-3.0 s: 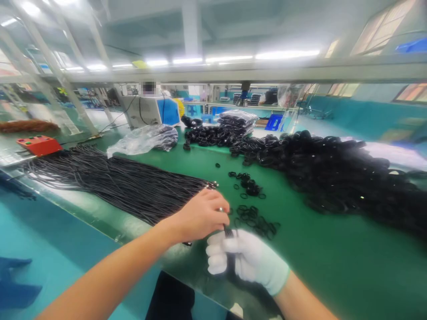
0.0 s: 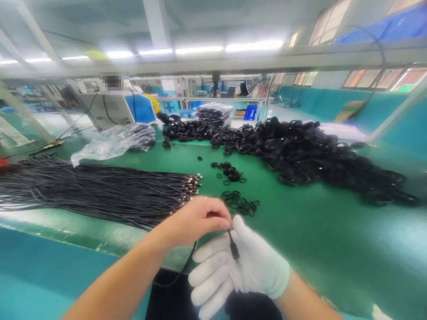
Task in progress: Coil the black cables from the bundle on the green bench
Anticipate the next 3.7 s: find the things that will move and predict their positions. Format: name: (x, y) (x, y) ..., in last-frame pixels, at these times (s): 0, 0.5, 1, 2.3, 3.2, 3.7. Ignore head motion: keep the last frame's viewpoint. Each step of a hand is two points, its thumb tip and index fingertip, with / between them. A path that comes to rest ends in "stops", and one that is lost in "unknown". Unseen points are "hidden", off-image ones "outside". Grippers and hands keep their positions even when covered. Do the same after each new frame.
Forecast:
black cable: (232, 244) (219, 237) (233, 234) (216, 250) (221, 242) (207, 295)
left hand: (227, 225)/(230, 230) (217, 247)/(218, 259) (202, 261)/(201, 267) unknown
right hand: (235, 215)/(202, 259) (260, 193)/(237, 187) (223, 223)/(203, 225) (215, 236)/(206, 234) (214, 232)/(209, 227) (200, 292)/(193, 287)

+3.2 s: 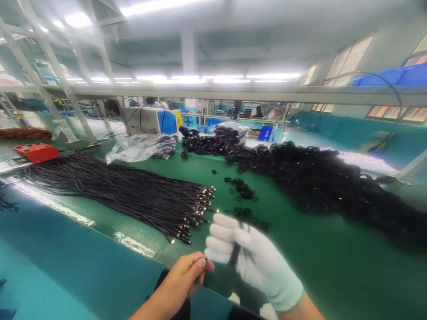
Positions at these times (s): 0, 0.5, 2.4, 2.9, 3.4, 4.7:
black cable: (236, 249) (222, 293) (222, 279) (219, 245) (215, 252) (224, 260)
left hand: (209, 258)/(213, 276) (214, 267)/(214, 265) (216, 252)/(216, 252) (209, 240)/(214, 239) (213, 248)/(211, 247) (217, 242)/(231, 247)
right hand: (235, 233)/(228, 231) (219, 283)/(210, 282) (218, 262)/(212, 275) (213, 256)/(200, 269) (213, 250)/(207, 257) (217, 247)/(201, 285)

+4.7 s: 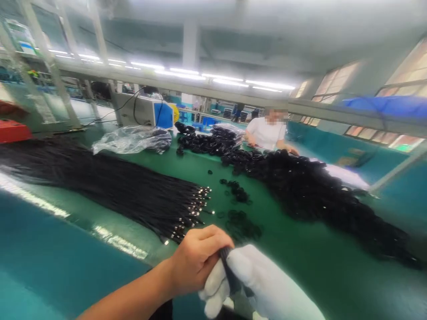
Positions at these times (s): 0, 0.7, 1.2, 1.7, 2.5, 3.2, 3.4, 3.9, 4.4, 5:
black cable: (230, 269) (232, 252) (228, 239) (229, 244) (227, 240) (224, 247) (246, 226) (247, 221) (259, 233) (245, 225)
black rubber band: (221, 215) (221, 215) (221, 215) (221, 215) (221, 215) (221, 215) (221, 215) (229, 216) (241, 239) hidden
left hand: (220, 249)/(235, 254) (221, 236)/(235, 238) (221, 226)/(225, 227) (222, 233)/(224, 228) (221, 258)/(220, 255) (212, 233)/(222, 232) (212, 211)/(214, 212) (226, 217)/(226, 222) (229, 222)/(227, 230) (226, 247)/(231, 236)
right hand: (226, 255)/(206, 296) (225, 273)/(211, 235) (226, 241)/(215, 236) (223, 244)/(214, 244) (224, 233)/(218, 235) (217, 249)/(211, 246) (241, 223)/(233, 218) (237, 217)/(237, 213) (268, 248)/(249, 235) (236, 238)/(231, 221)

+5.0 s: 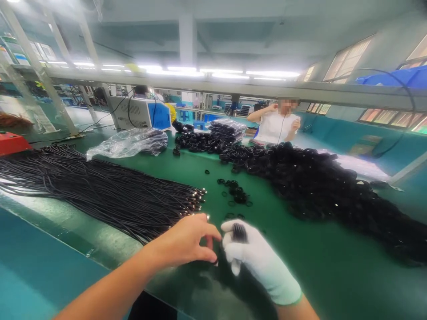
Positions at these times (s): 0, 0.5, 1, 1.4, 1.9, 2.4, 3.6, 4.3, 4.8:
black cable: (239, 236) (221, 246) (238, 243) (229, 241) (220, 238) (221, 232) (215, 244) hidden hidden
left hand: (215, 263)/(223, 248) (221, 273)/(220, 246) (216, 245)/(218, 250) (221, 233)/(235, 224) (214, 226)/(222, 223) (220, 220)/(221, 219) (207, 230)/(219, 226) (126, 231)/(132, 230) (117, 215)/(120, 214)
right hand: (227, 252)/(224, 231) (213, 259)/(223, 217) (230, 273)/(220, 234) (225, 259)/(213, 236) (231, 225)/(214, 233) (218, 241)/(215, 222) (216, 252)/(207, 234) unknown

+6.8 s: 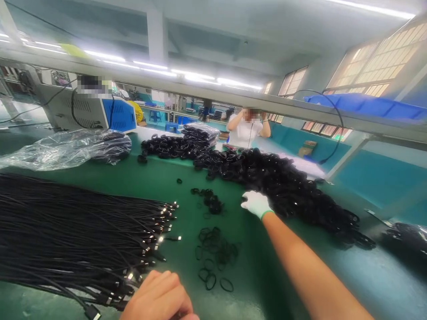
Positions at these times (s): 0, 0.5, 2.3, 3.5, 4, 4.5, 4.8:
black cable: outside (223, 318) outside outside (212, 279) outside (211, 289)
right hand: (243, 202)/(246, 197) outside/(206, 296) (219, 253)/(206, 257) outside (212, 263)/(198, 255) unknown

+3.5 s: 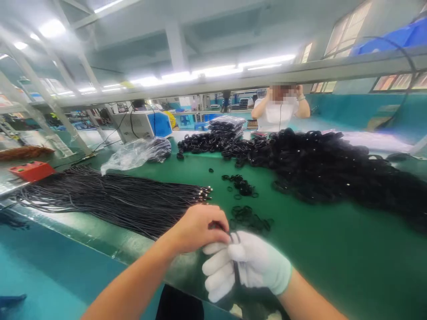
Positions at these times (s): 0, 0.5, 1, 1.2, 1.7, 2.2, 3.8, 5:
black cable: (235, 258) (240, 233) (232, 269) (240, 239) (224, 273) (234, 243) (225, 271) (215, 283)
left hand: (230, 236)/(226, 235) (217, 254)/(217, 262) (220, 236)/(221, 242) (206, 235)/(209, 240) (218, 260)/(214, 255) (207, 223)/(210, 229) (221, 245)/(216, 243) (207, 271)/(219, 253)
right hand: (234, 252)/(212, 254) (237, 217)/(227, 213) unknown

